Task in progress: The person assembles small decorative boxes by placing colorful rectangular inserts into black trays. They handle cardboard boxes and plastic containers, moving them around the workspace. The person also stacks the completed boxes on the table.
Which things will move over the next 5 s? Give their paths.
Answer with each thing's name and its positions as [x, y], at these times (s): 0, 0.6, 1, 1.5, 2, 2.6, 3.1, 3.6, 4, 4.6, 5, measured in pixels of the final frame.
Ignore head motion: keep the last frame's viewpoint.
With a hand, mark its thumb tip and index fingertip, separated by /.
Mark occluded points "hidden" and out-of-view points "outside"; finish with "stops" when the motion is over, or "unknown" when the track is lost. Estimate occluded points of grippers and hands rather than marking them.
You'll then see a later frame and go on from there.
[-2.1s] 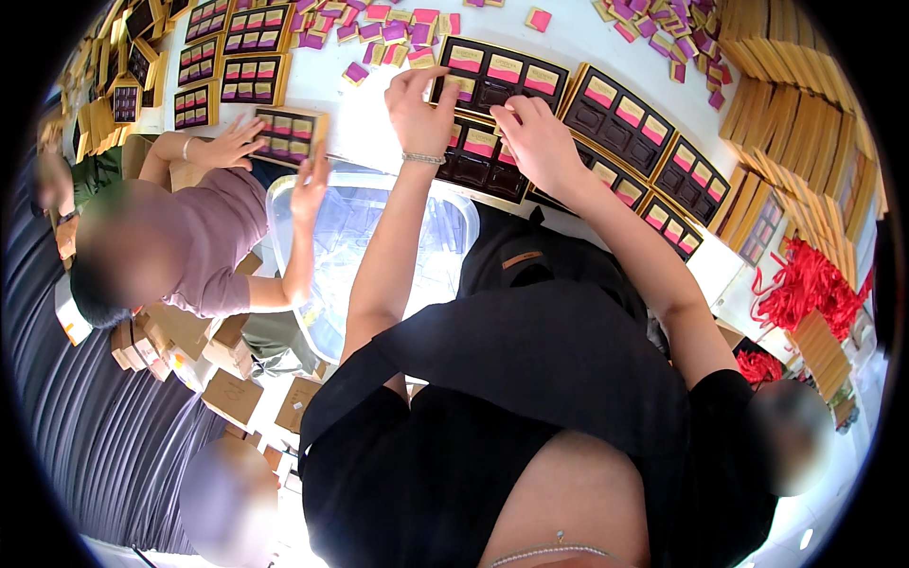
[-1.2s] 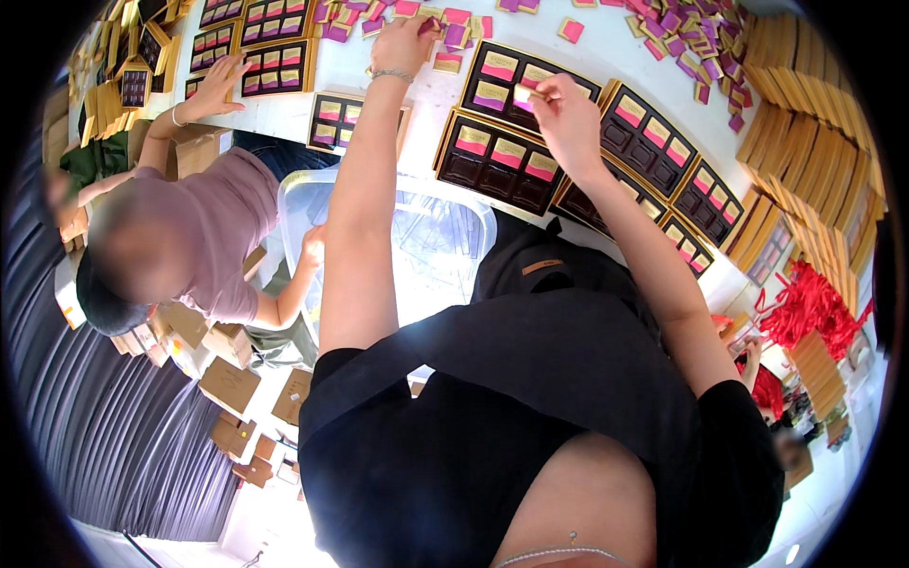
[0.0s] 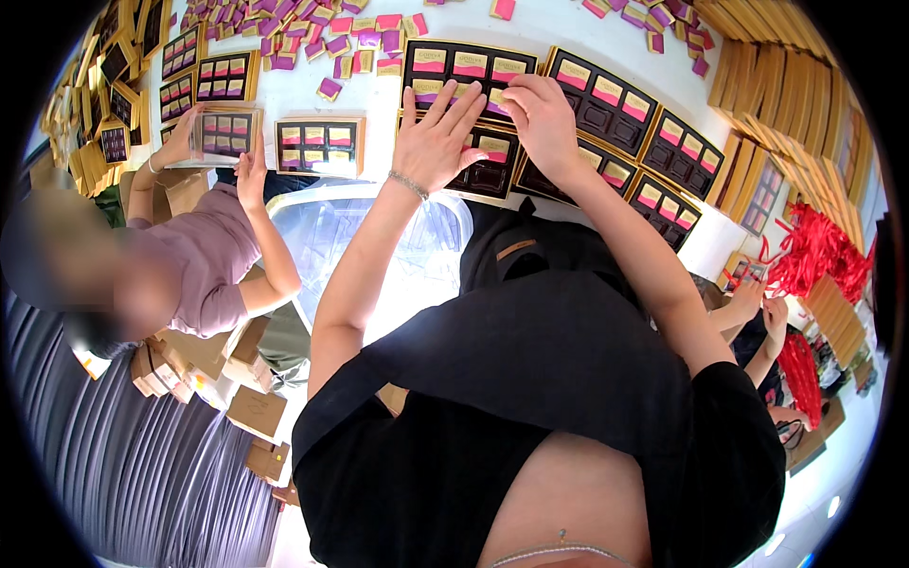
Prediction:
purple and gold insert: hidden hidden outside [611, 97] [585, 122] [597, 118] stops
purple and gold insert: hidden hidden hidden hidden hidden hidden [641, 18] [622, 135] stops
purple and gold insert: hidden hidden hidden hidden hidden hidden [681, 52] [661, 150] stops
left hand: [491, 151]/[481, 98] [495, 115]/[475, 54] outside [567, 82]/[572, 75] [557, 157]/[569, 109] [578, 91]/[587, 45] [631, 30]/[630, 14] [611, 147]/[626, 126] [603, 178]/[626, 136] [633, 18]/[645, 5] [637, 36]/[645, 15]
right hand: [508, 104]/[509, 94] [588, 61]/[591, 35] [608, 4]/outside [627, 98]/[625, 95] [575, 163]/[588, 125] [643, 80]/[653, 65] [678, 54]/[675, 32] [661, 150]/[655, 130] [634, 184]/[654, 151] [656, 32]/[656, 12] [643, 47]/[652, 32]

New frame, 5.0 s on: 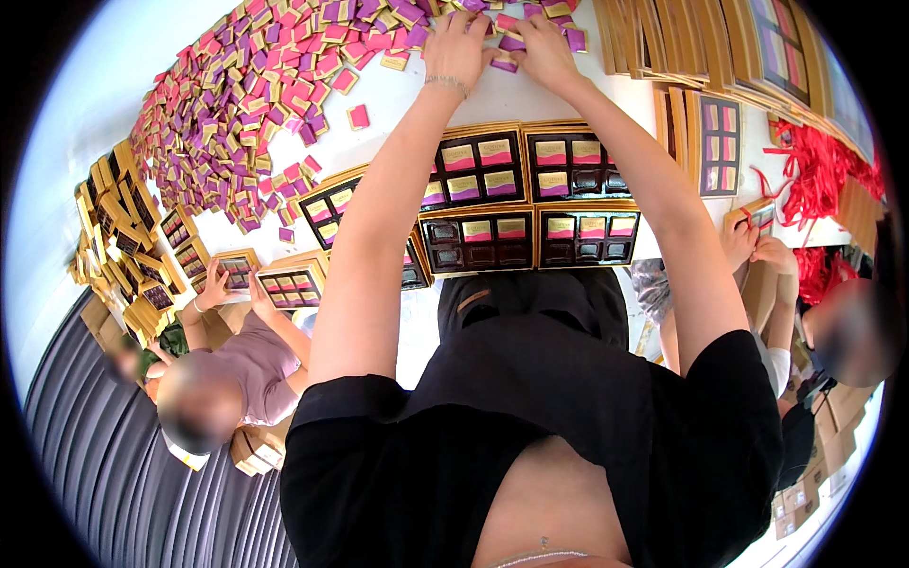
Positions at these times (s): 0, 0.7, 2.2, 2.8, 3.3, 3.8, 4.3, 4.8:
purple and gold insert: hidden [492, 49] [587, 184] stops
purple and gold insert: [504, 61] [514, 62] [618, 185] stops
purple and gold insert: hidden hidden [556, 37] [640, 191] [617, 256] [623, 240] hidden hidden
left hand: [495, 50]/[488, 23] [493, 55]/[492, 29] [559, 157]/[570, 142] [515, 84]/[497, 73] [581, 253]/[576, 245] [596, 267]/[608, 243] [582, 271]/[591, 225] [569, 274]/[565, 222]
right hand: [514, 53]/[513, 31] [542, 64]/[521, 53] [567, 51]/[556, 32] [623, 187]/[637, 171] [606, 254]/[617, 245] [631, 227]/[642, 217] [601, 227]/[613, 199] [577, 255]/[594, 215]

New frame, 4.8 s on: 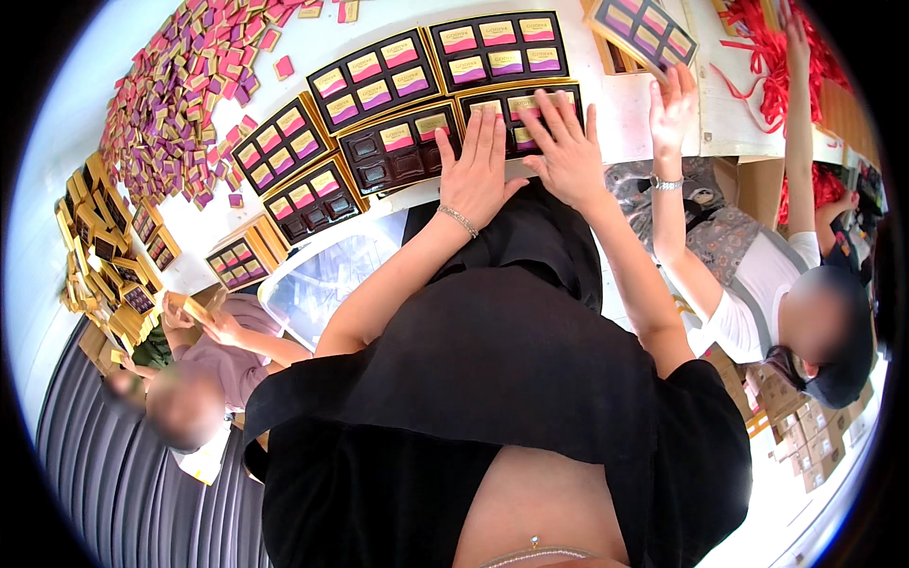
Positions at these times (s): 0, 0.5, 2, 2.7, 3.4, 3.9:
purple and gold insert: hidden hidden [391, 17] [443, 155] stops
purple and gold insert: hidden hidden [375, 37] [373, 92] [374, 141] [381, 148]
purple and gold insert: hidden hidden [480, 12] [500, 136] [512, 129] [514, 132]
left hand: [521, 182]/[499, 119] [518, 147]/[482, 80] [373, 10]/[390, 18] [415, 149]/[414, 136] [392, 144]/[369, 134] [376, 156]/[369, 130]
right hand: [522, 154]/[529, 104] [501, 132]/[506, 72] [477, 2]/[479, 2] [515, 132]/[512, 120] [516, 131]/[518, 127] [528, 136]/[522, 111]

